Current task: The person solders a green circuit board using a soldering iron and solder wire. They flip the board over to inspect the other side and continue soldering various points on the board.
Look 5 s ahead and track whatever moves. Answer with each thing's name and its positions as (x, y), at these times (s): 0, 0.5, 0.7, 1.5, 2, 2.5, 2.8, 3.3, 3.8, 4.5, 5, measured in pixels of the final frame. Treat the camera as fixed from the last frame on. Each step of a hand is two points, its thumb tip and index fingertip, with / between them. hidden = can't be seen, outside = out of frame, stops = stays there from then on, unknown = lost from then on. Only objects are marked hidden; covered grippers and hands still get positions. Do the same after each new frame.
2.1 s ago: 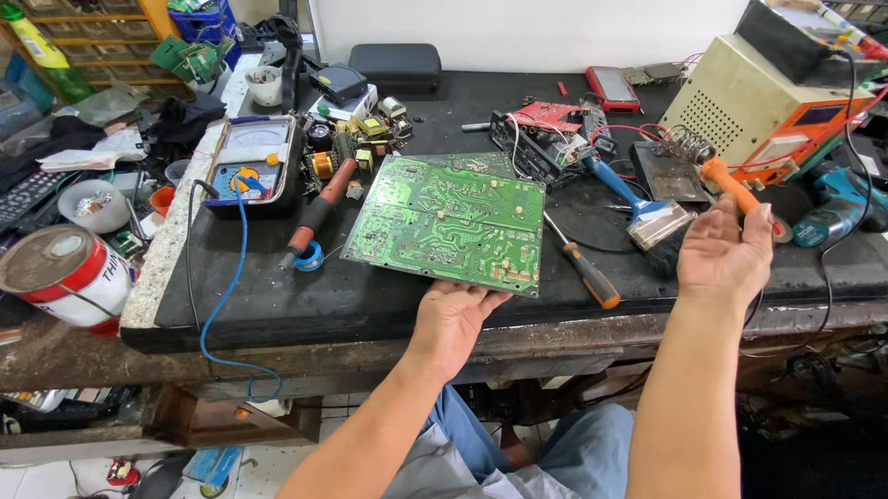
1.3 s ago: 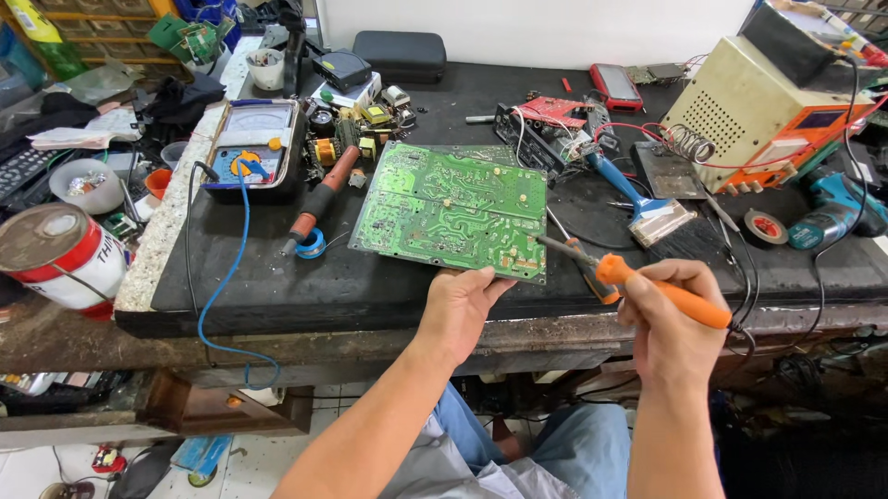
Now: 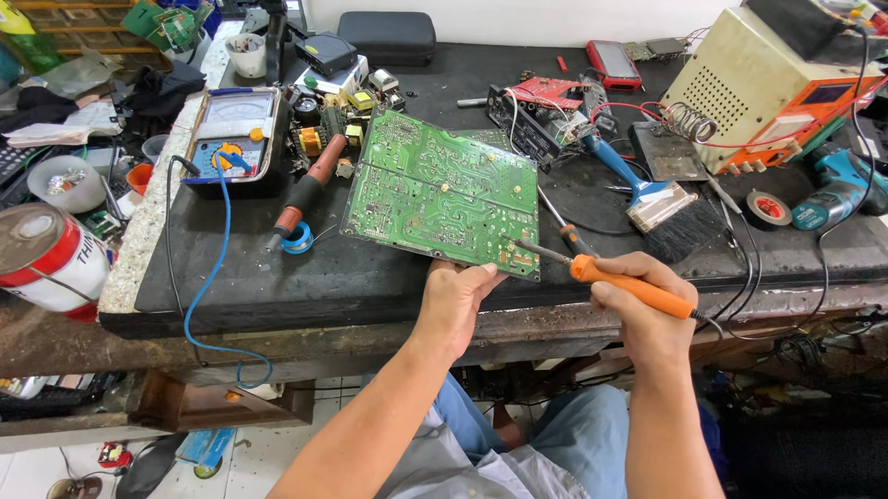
orange soldering iron: (608, 277) (599, 296) (596, 295) (595, 291) (600, 288) (615, 266) (614, 257) (608, 276) (601, 286) (600, 290) (620, 271)
right hand: (596, 288)/(606, 266) (581, 302)/(587, 276) (583, 301)/(584, 277) (581, 294)/(584, 271) (588, 296)/(590, 272) (606, 274)/(598, 257) (604, 269)/(599, 248) (592, 288)/(593, 264) (584, 292)/(590, 268) (578, 289)/(587, 272) (615, 265)/(617, 254)

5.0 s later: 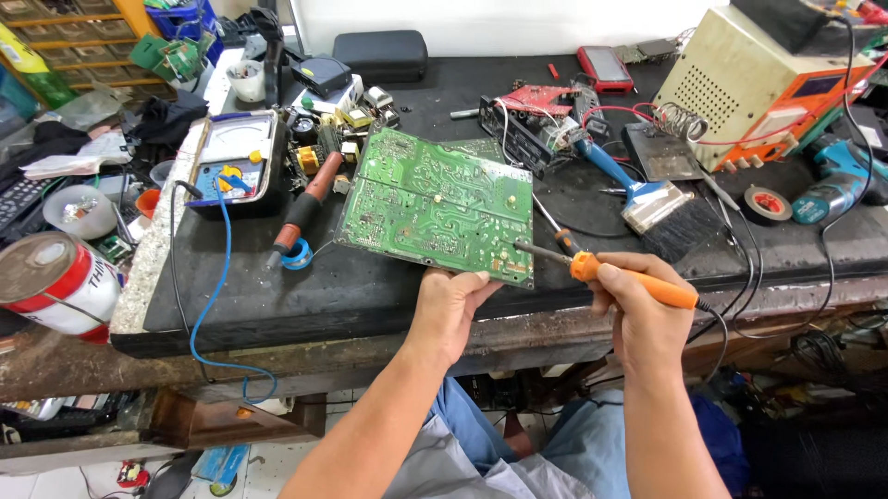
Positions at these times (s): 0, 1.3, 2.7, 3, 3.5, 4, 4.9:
green circuit board: (438, 205) (438, 208) (456, 225) (450, 224) stops
orange soldering iron: (608, 273) (597, 282) (594, 298) (566, 323) (559, 329) (561, 330) (564, 320)
left hand: (489, 284)/(475, 254) (486, 284)/(477, 254) (426, 244)/(425, 228) (385, 232)/(350, 205) (412, 274)/(382, 222) stops
right hand: (602, 268)/(605, 256) (591, 276)/(595, 265) (582, 296)/(584, 276) (551, 332)/(562, 304) (548, 336)/(563, 316) (555, 334)/(567, 319) (559, 326)/(571, 309)

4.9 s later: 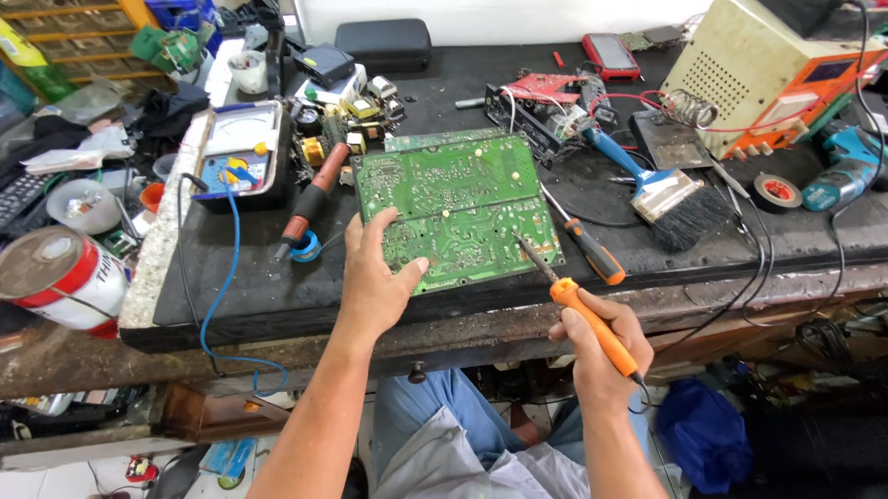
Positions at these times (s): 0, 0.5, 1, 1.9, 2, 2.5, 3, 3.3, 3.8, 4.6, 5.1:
orange soldering iron: (576, 306) (562, 317) (560, 319) (561, 320) (559, 319) (564, 317) stops
red and black desoldering pump: (312, 201) (312, 201) (312, 201) (303, 183) (300, 162) (416, 130) (479, 170) (486, 172) (487, 158) (496, 150) (497, 153)
left hand: (421, 265)/(397, 214) (421, 265)/(397, 213) (422, 265)/(397, 214) (323, 179)/(304, 169) (312, 168)/(297, 158) (428, 128)/(435, 114) (489, 163)/(487, 153) (505, 163)/(490, 152) (505, 153)/(486, 144) (511, 147)/(510, 127) (509, 145)/(507, 129)
right hand: (571, 312)/(583, 296) (548, 324)/(563, 304) (547, 326)/(564, 306) (546, 330)/(557, 307) (543, 330)/(558, 312) (549, 330)/(561, 307) stops

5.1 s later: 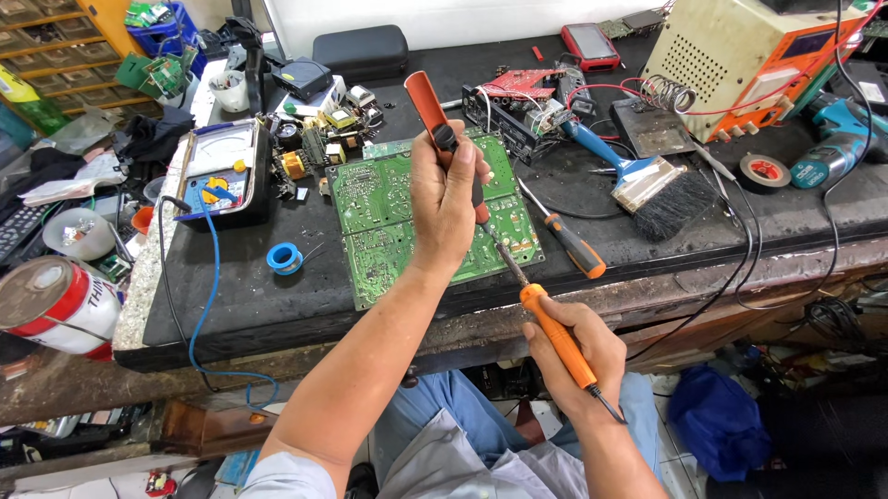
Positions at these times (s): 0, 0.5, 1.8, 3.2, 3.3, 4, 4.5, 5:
orange soldering iron: (544, 315) (544, 314) (616, 242) (594, 196) (593, 196) stops
red and black desoldering pump: (452, 155) (493, 166) (443, 329) (444, 290) (424, 262) (417, 186) stops
left hand: (464, 147)/(464, 130) (510, 175)/(516, 161) (473, 303)/(477, 320) (462, 285)/(477, 288) (440, 257)/(455, 254) (429, 175)/(430, 169) (429, 171)/(430, 164) (426, 170)/(428, 161)
right hand: (528, 326)/(539, 305) (529, 327)/(540, 304) (620, 223)/(618, 233) (585, 177)/(590, 186) (585, 180)/(587, 187) (586, 182)/(588, 189) (584, 190)/(588, 197) (579, 192)/(581, 193)

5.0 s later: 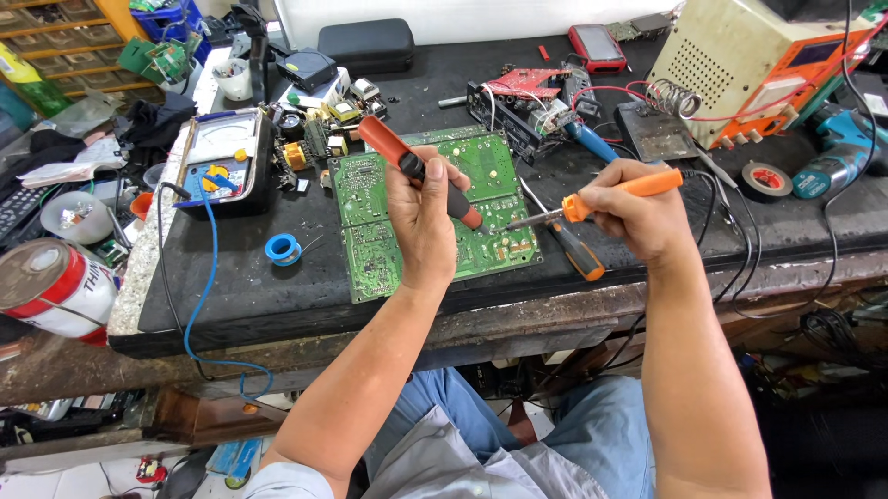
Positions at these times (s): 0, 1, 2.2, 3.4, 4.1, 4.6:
orange soldering iron: (595, 202) (596, 205) (541, 311) (571, 304) (549, 304) (547, 305)
red and black desoldering pump: (423, 176) (447, 179) (431, 265) (405, 262) (415, 254) (446, 261)
left hand: (434, 165)/(435, 156) (464, 173)/(465, 167) (384, 220)/(416, 219) (418, 251)/(420, 242) (435, 260)/(434, 243) (455, 269)/(452, 254)
right hand: (585, 194)/(587, 194) (584, 193)/(590, 195) (497, 352)/(526, 318) (578, 308)/(573, 281) (535, 307)/(551, 288) (530, 305)/(539, 287)

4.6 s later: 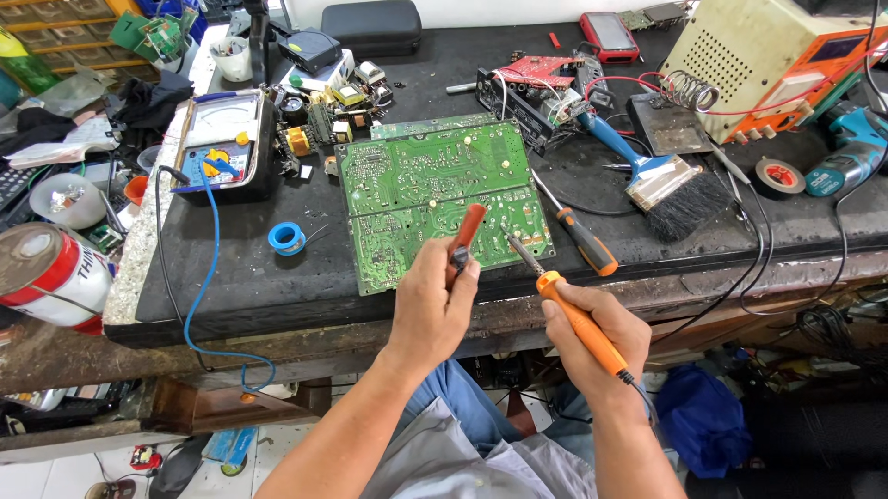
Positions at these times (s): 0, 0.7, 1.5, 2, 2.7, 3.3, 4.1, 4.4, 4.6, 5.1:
orange soldering iron: (563, 302) (554, 309) (577, 307) (588, 285) (614, 206) (581, 282) (543, 312) (542, 314) (534, 310) (565, 303)
red and black desoldering pump: (459, 255) (470, 257) (467, 257) (468, 257) (467, 257) (416, 256) (429, 263) (423, 266) (418, 265) (414, 260)
left hand: (470, 263)/(466, 248) (480, 268)/(471, 251) (478, 270)/(468, 260) (480, 271)/(468, 255) (480, 268)/(471, 254) (388, 212)/(406, 212) (398, 219)/(417, 223) (390, 227)/(409, 229) (386, 228)/(403, 230) (406, 223)/(416, 227)
right hand: (545, 302)/(555, 284) (531, 307)/(547, 293) (563, 321)/(589, 306) (588, 277)/(591, 270) (614, 200)/(604, 193) (570, 309)/(577, 276) (509, 342)/(534, 313) (509, 340)/(531, 319) (501, 328)/(516, 313) (550, 331)/(555, 291)

